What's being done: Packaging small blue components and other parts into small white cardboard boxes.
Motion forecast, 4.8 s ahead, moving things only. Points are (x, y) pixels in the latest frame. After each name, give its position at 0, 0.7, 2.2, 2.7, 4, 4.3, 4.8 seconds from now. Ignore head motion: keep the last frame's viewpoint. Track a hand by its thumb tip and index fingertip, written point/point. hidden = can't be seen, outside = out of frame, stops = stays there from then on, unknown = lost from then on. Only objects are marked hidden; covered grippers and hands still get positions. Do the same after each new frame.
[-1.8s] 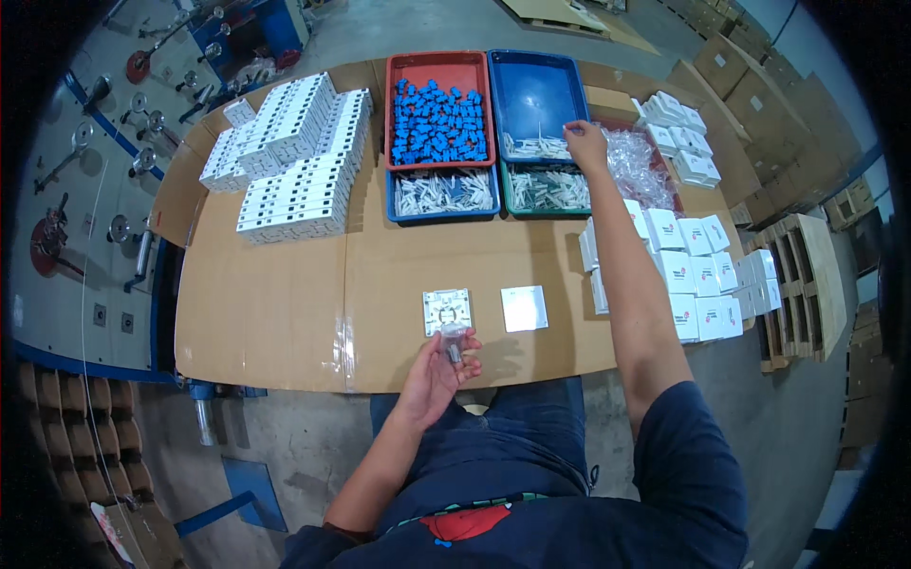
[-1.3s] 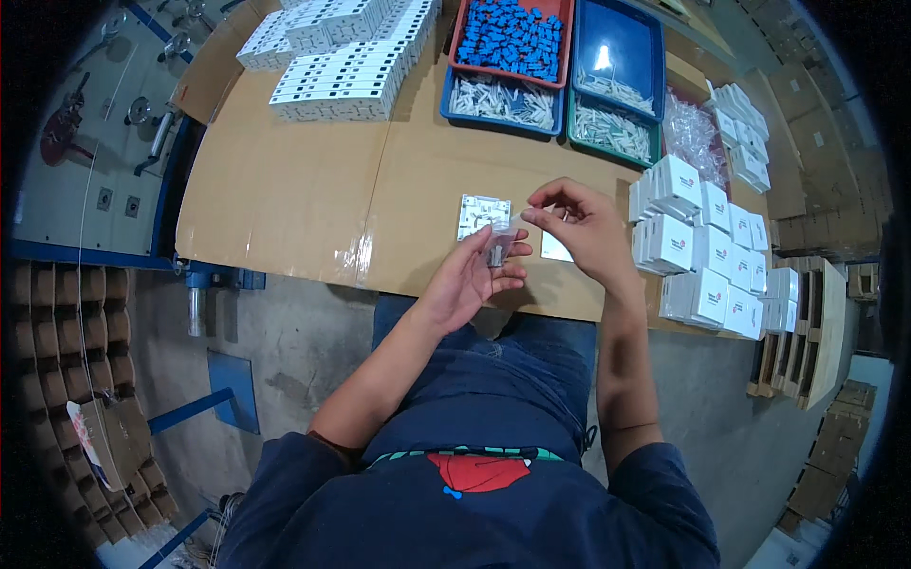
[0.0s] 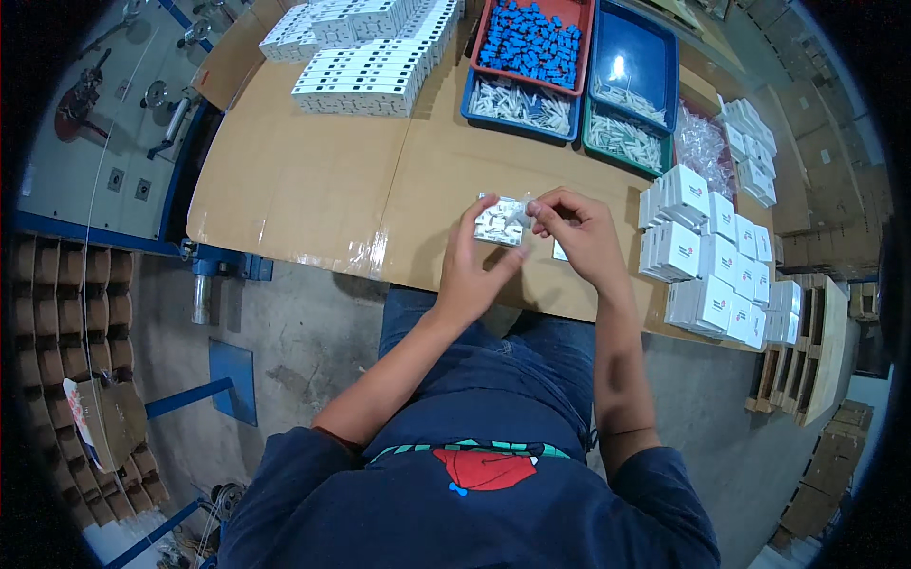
small clear plastic bag of parts: (514, 220) (497, 241) (519, 245) (515, 246) (525, 257) (524, 247) (524, 244)
thin white stick sleeve: hidden hidden (567, 200) (534, 222) hidden hidden hidden
left hand: (519, 242)/(493, 199) (514, 248)/(508, 216) (491, 214)/(537, 224) (493, 220)/(532, 225) (527, 250)/(529, 252) (520, 233)/(521, 230) (512, 228)/(513, 221)
right hand: (533, 208)/(530, 216) (522, 236)/(515, 236) (577, 199)/(583, 178) (552, 216)/(558, 200) (543, 260)/(551, 254) (547, 242)/(553, 231) (543, 241)/(542, 229)

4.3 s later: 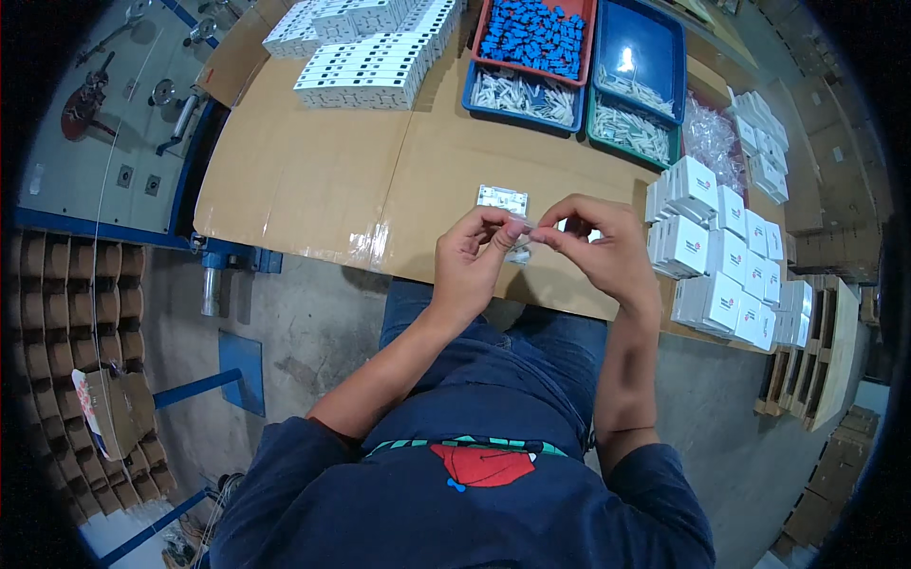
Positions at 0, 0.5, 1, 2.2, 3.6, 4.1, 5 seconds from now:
right hand: (543, 234)/(549, 222) (538, 232)/(538, 221) (535, 231)/(537, 226) (529, 230)/(530, 224) (525, 225)/(525, 224) (521, 229)/(523, 225) (518, 241)/(519, 230)

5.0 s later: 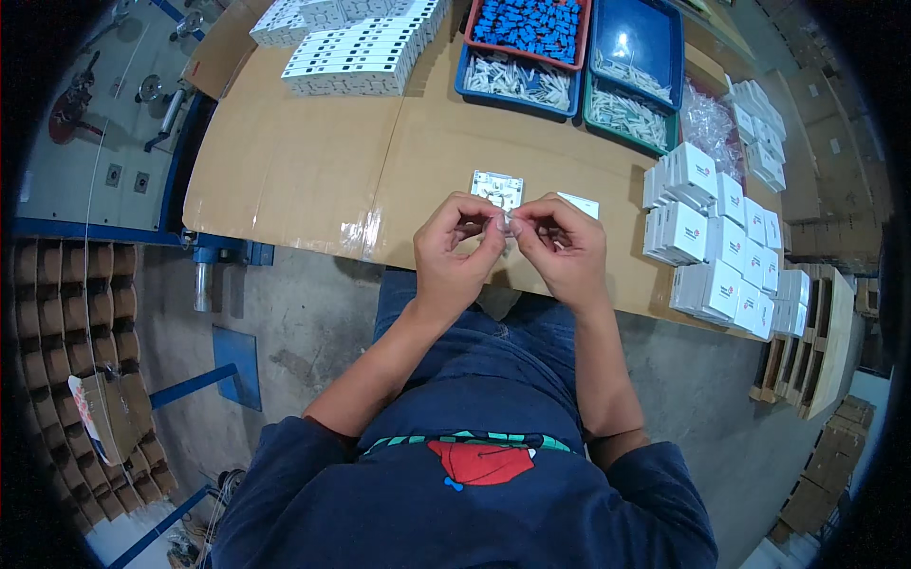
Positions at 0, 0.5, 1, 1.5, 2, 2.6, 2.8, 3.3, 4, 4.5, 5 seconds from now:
small clear plastic bag of parts: (507, 225) (515, 227) (513, 230) (518, 219) (503, 257) (494, 204) stops
left hand: (502, 224)/(497, 215) (506, 226)/(506, 217) (507, 231)/(506, 219) (502, 220)/(512, 211) (487, 257)/(488, 240) (481, 209)/(484, 193) (485, 210)/(484, 194) (485, 208)/(486, 191) (483, 210)/(482, 201) stops
right hand: (515, 229)/(516, 217) (526, 229)/(527, 221) (522, 227)/(523, 215) (529, 220)/(535, 217) (523, 252)/(516, 244) (518, 206)/(512, 199) (513, 213)/(508, 202) (510, 209)/(512, 197) (508, 210)/(511, 207) (505, 206)/(507, 203) (512, 214)/(513, 210)

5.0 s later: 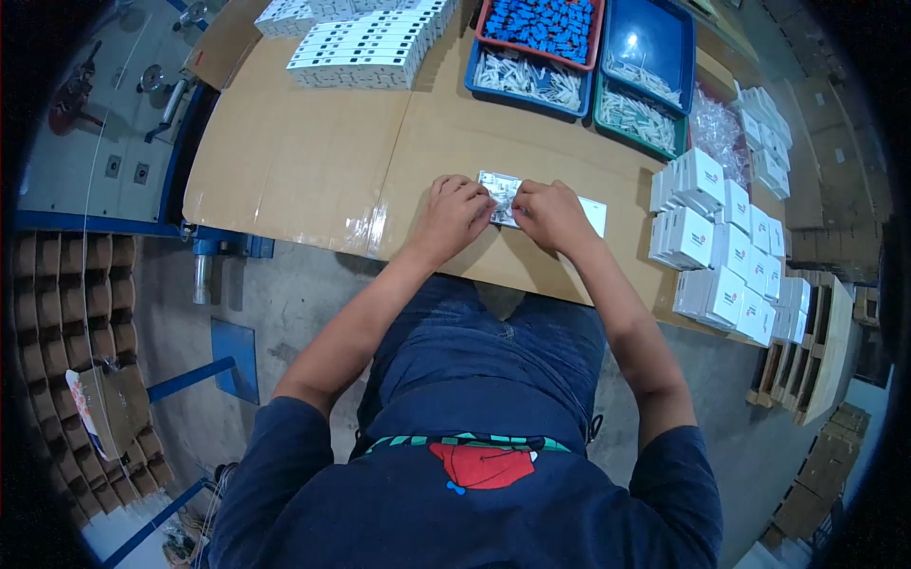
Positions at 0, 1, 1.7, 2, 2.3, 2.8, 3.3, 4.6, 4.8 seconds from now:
small blue connector: hidden hidden hidden hidden hidden hidden hidden (577, 71) (600, 92)
left hand: (488, 211)/(489, 203) (483, 227)/(487, 208) (486, 224)/(489, 207) (488, 224)/(496, 204) (489, 226)/(494, 203) (490, 229)/(475, 170) stops
right hand: (519, 213)/(520, 209) (522, 214)/(523, 211) (516, 208)/(509, 204) (521, 209)/(518, 204) (524, 215)/(524, 209) (547, 193)/(548, 187) (577, 94)/(579, 86) (577, 75)/(575, 63) (623, 97)/(584, 87)

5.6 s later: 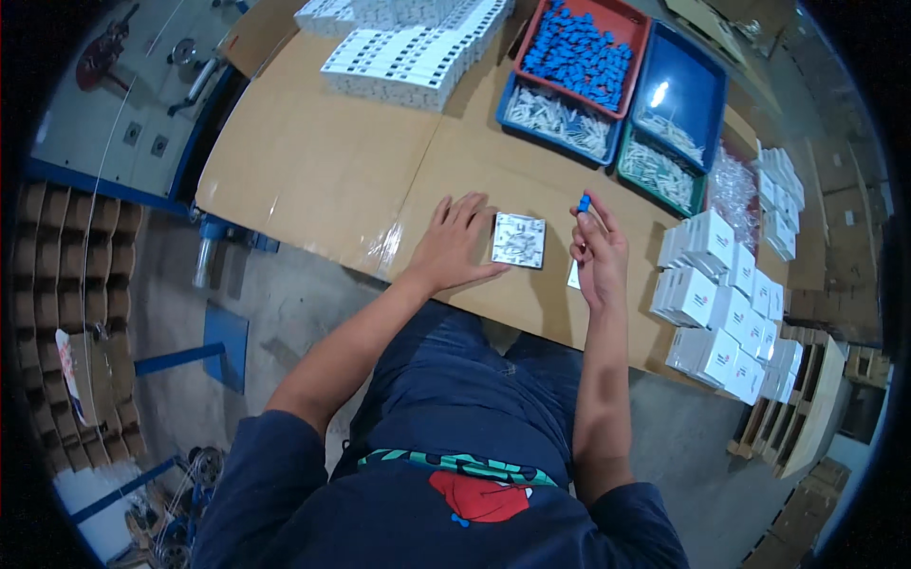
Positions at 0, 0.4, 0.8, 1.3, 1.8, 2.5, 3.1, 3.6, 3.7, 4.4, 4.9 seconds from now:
small clear plastic bag of parts: (518, 242) (518, 242) (518, 242) (518, 242) (518, 242) (518, 242) (518, 242) (512, 228) (513, 225) (519, 244) (536, 260)
white square box base: (518, 240) (518, 240) (518, 240) (518, 240) (518, 240) (518, 240) (515, 242) (514, 226) (516, 222) (522, 241) (537, 257)
white square box lid with logo: (576, 273) (576, 273) (576, 273) (576, 273) (576, 273) (576, 273) (584, 267) (612, 279) (617, 283) (609, 292) (626, 285)
small blue connector: (584, 203) (518, 221) (504, 223) (503, 224) (503, 225) (500, 221) (500, 221) (488, 204) (491, 200) (504, 209) (521, 224)
left hand: (505, 266)/(495, 209) (503, 269)/(492, 210) (504, 267)/(493, 210) (504, 269)/(493, 211) (505, 268)/(491, 211) (502, 271)/(493, 204) (509, 273)/(496, 211) (515, 262)/(490, 192) (517, 256)/(491, 187) (496, 211)/(516, 214) (510, 222)/(550, 209)
right hand: (582, 215)/(584, 192) (517, 231)/(522, 207) (506, 235)/(506, 212) (507, 236)/(504, 214) (507, 235)/(505, 214) (507, 248)/(507, 222) (587, 280)/(608, 282) (624, 274)/(623, 266) (635, 276)/(623, 258) (639, 283)/(613, 252) (664, 279)/(624, 249)

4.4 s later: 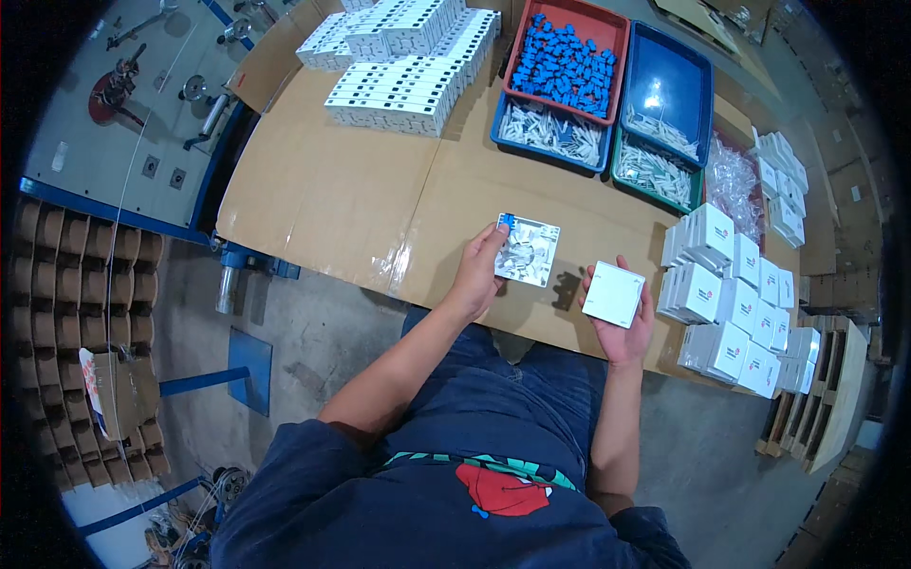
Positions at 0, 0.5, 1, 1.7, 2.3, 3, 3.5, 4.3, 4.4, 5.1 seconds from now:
small clear plastic bag of parts: (524, 255) (536, 267) (543, 276) hidden hidden hidden hidden hidden hidden hidden
white square box base: (525, 250) (536, 264) (543, 271) (541, 272) (542, 270) (533, 268) (528, 254) (515, 287) stops
white square box lid with logo: (613, 294) (630, 286) (578, 275) (557, 278) (555, 279) (555, 288) (518, 284) (492, 301) stops
small blue connector: (507, 222) (520, 234) (538, 238) (546, 243) (547, 243) hidden hidden hidden hidden hidden
left hand: (499, 224)/(518, 226) (508, 232)/(547, 217) (519, 236)/(560, 235) (527, 245)/(567, 247) (529, 247)/(570, 251) (549, 300)/(565, 257) (509, 292)/(521, 280) (490, 311)/(509, 285) (485, 310)/(506, 288) (472, 305)/(519, 294)
right hand: (645, 284)/(617, 255) (668, 278)/(627, 251) (556, 304)/(587, 234) (538, 313)/(546, 255) (536, 317)/(544, 260) (528, 328)/(547, 261) (534, 318)/(536, 299) (494, 347)/(527, 307) (489, 346)/(524, 306) (492, 345)/(521, 324)

